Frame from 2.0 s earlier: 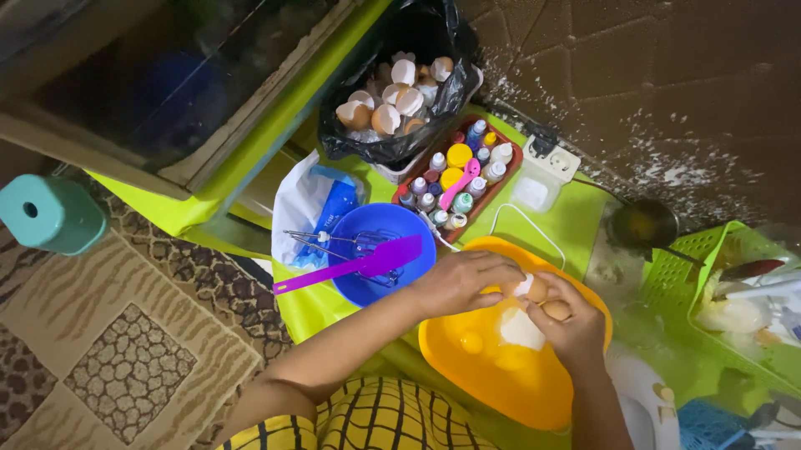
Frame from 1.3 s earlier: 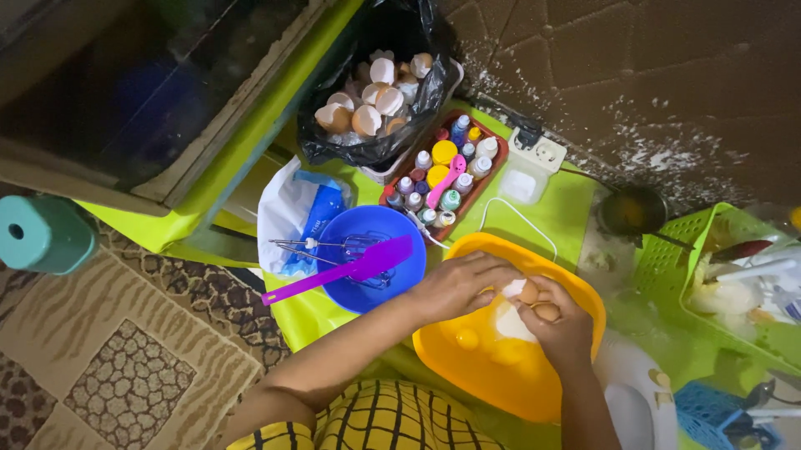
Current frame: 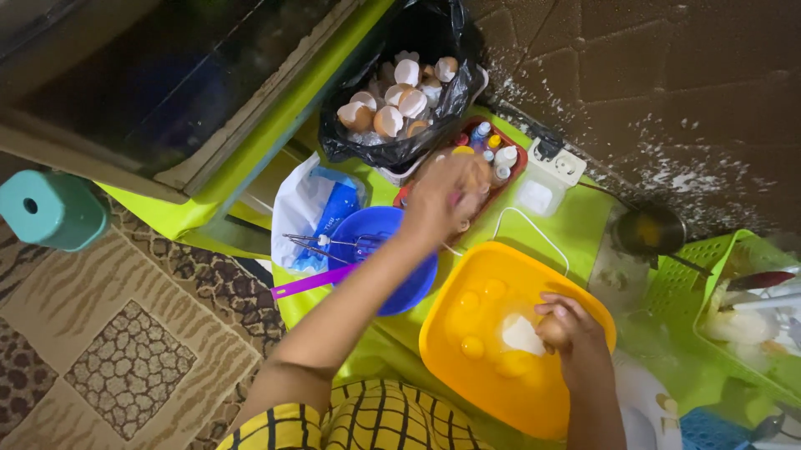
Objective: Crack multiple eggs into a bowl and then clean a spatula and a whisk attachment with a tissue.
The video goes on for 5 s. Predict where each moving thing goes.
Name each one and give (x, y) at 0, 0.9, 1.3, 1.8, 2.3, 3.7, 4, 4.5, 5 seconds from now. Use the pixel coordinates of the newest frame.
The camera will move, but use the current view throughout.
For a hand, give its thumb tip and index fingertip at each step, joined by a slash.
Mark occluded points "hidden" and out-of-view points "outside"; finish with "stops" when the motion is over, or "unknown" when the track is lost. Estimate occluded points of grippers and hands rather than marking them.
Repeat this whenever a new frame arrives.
purple spatula: (328, 278) (328, 278) (328, 278) (328, 278) (328, 278) hidden (497, 335) (596, 380) (688, 377)
brown egg: (553, 330) (559, 308) (551, 312) (525, 309) (507, 328) (481, 263) (484, 254) (512, 314) (504, 276)
cracked brown eggshell: (472, 179) (384, 102) stops
left hand: (476, 193)/(467, 196) (472, 174)/(476, 138) (550, 310)/(546, 298) (529, 334)/(538, 300) (504, 354)/(517, 319) (485, 291)/(494, 238) (495, 292)/(505, 227) (514, 341)/(531, 300) (509, 303)/(520, 258)
right hand: (562, 312)/(547, 299) (550, 322)/(558, 291) (528, 329)/(564, 279) (730, 415)/(763, 404) (665, 387)/(666, 353) (366, 296)/(372, 290) (427, 334)/(431, 324) (521, 388)/(550, 369) (594, 379)/(610, 367)

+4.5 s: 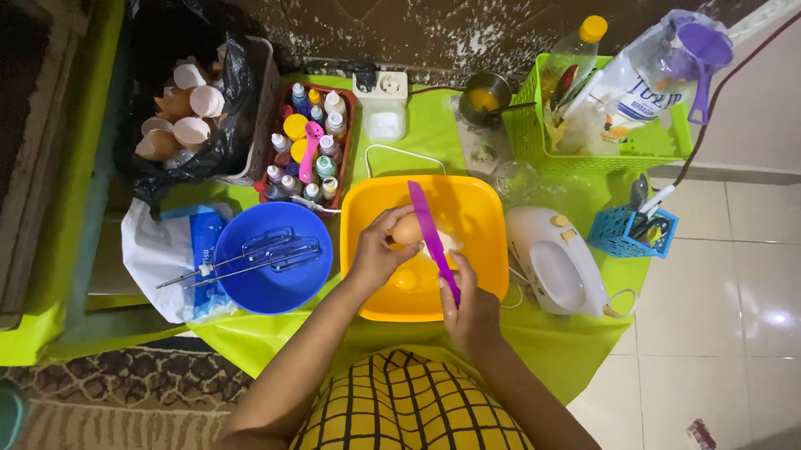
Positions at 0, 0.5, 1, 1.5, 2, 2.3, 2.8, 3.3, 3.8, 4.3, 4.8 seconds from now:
purple spatula: (432, 238) (486, 187) (478, 133) (505, 172) (478, 219) (473, 220) (510, 188) (474, 176) (453, 176) (444, 193) (443, 212)
brown egg: (408, 229) (380, 202) (380, 201) (424, 205) (450, 216) (452, 221) (461, 230) (456, 220) (449, 223) (444, 225) hidden
left hand: (423, 250)/(415, 207) (398, 222)/(382, 178) (396, 222)/(382, 178) (433, 225)/(428, 182) (457, 238)/(455, 196) (463, 244)/(461, 201) (466, 253)/(475, 210) (456, 239)/(456, 204) (447, 242)/(451, 211) (436, 243)/(444, 212) (443, 227)/(435, 221)
right hand: (444, 283)/(456, 252) (486, 237)/(494, 219) (489, 173)/(493, 173) (503, 221)/(506, 228) (487, 266)/(487, 261) (484, 265)/(487, 263) (480, 246)/(488, 227) (466, 236)/(470, 212) (450, 236)/(455, 223) (455, 240)/(457, 235) (482, 237)/(474, 208)

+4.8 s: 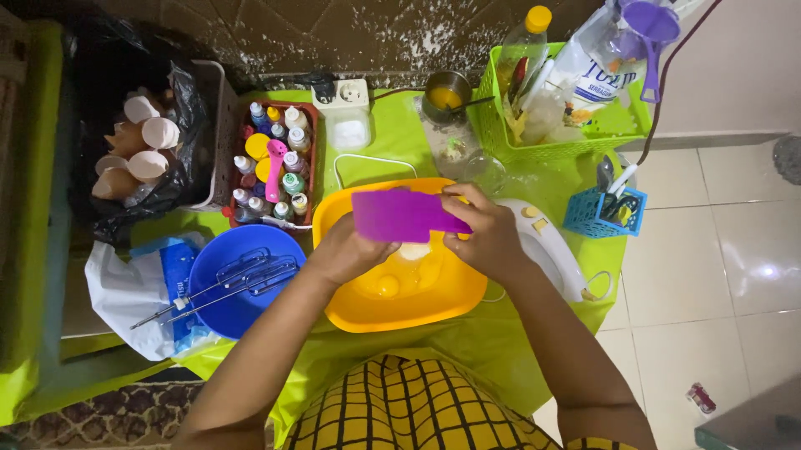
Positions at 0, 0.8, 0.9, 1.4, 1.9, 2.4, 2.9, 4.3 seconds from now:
purple spatula: (407, 215) (410, 281) (411, 280) (407, 275) (405, 271) (407, 269) (450, 204) (438, 170)
left hand: (407, 230)/(399, 224) (396, 245)/(440, 207) (394, 238)/(439, 207) (396, 235)/(437, 203) (392, 230)/(430, 202) (392, 233)/(427, 206) (396, 234)/(423, 213) (400, 233)/(391, 200)
right hand: (450, 235)/(438, 207) (466, 225)/(443, 210) (468, 229)/(443, 211) (460, 230)/(439, 208) (454, 227)/(438, 206) (446, 231)/(435, 208) (460, 239)/(449, 218) (411, 235)/(418, 206)

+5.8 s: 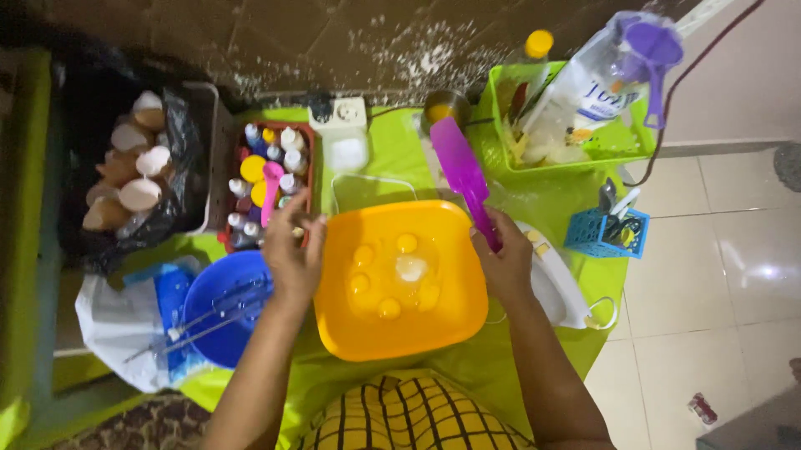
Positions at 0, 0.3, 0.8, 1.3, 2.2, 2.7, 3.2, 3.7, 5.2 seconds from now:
purple spatula: (466, 177) (437, 193) (448, 188) (436, 184) (409, 185) (397, 232) (318, 205) (208, 201) (413, 251)
white tissue: (119, 328) (119, 328) (119, 328) (119, 328) (119, 328) (119, 328) (119, 328) (119, 328) (449, 258)
left hand: (323, 217)/(304, 194) (320, 268)/(305, 239) (339, 277)/(316, 247) (340, 274)/(318, 244) (337, 269)/(323, 239) (403, 274)/(402, 258) (312, 264)/(328, 249) (228, 270)/(194, 262) (423, 326)/(415, 303)
right hand: (474, 233)/(481, 212) (455, 243)/(461, 218) (464, 234)/(469, 211) (460, 229)/(461, 201) (439, 218)/(438, 202) (400, 269)/(403, 245) (474, 270)/(479, 250) (450, 276)/(449, 260) (469, 291)/(460, 270)

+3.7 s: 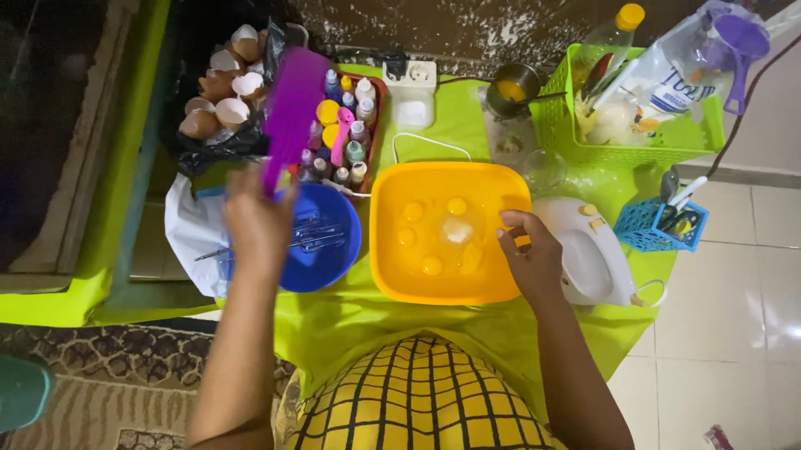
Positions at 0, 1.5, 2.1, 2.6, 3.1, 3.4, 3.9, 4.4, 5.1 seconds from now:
purple spatula: (292, 115) (479, 187) (509, 198) (491, 240) (488, 243) (511, 228) (504, 219) (498, 208) (477, 191)
white tissue: (194, 234) (496, 226) (448, 220) (518, 162) (504, 178) (566, 178) (468, 219) (440, 247) (451, 224)
left hand: (297, 185)/(270, 170) (476, 261)/(470, 240) (448, 259)/(456, 265) (450, 271)/(469, 271) (451, 271)/(469, 272) (454, 266)/(471, 269) (458, 254)/(452, 216) (459, 249)/(412, 198) (437, 285)/(448, 231)
right hand: (502, 230)/(504, 215) (523, 242)/(515, 222) (448, 292)/(458, 231) (505, 243)/(533, 176) (510, 247)/(526, 190) (560, 222)/(594, 191) (524, 229)/(506, 213) (465, 260)/(454, 248) (455, 269)/(447, 256)

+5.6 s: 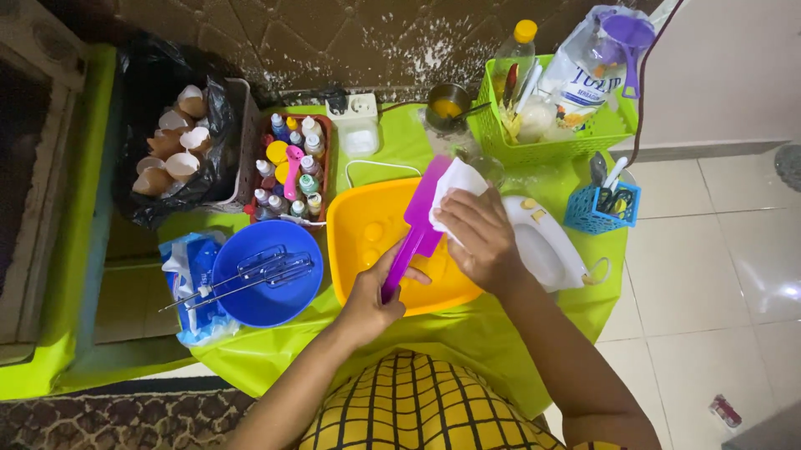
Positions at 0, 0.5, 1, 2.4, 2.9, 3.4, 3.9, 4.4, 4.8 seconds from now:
purple spatula: (419, 222) (426, 202) (454, 201) (435, 248) (434, 225) (429, 205) (424, 229) (370, 228) (382, 205)
white tissue: (456, 194) (449, 231) (433, 227) (471, 190) (411, 227) (426, 258) (429, 264) (415, 302) (426, 307)
left hand: (395, 310)/(409, 240) (396, 301)/(401, 225) (408, 302)/(406, 227) (408, 316)/(427, 247) (421, 281)/(419, 260) (430, 281)/(416, 228) (409, 244)/(410, 225) (373, 203)/(373, 185) (386, 229)/(410, 231)
right hand: (447, 228)/(433, 217) (466, 261)/(457, 235) (427, 254)/(420, 247) (455, 223)/(442, 200) (478, 215)/(445, 199) (439, 270)/(425, 251) (433, 258)/(428, 252) (409, 298)/(414, 303) (425, 302)/(424, 304)

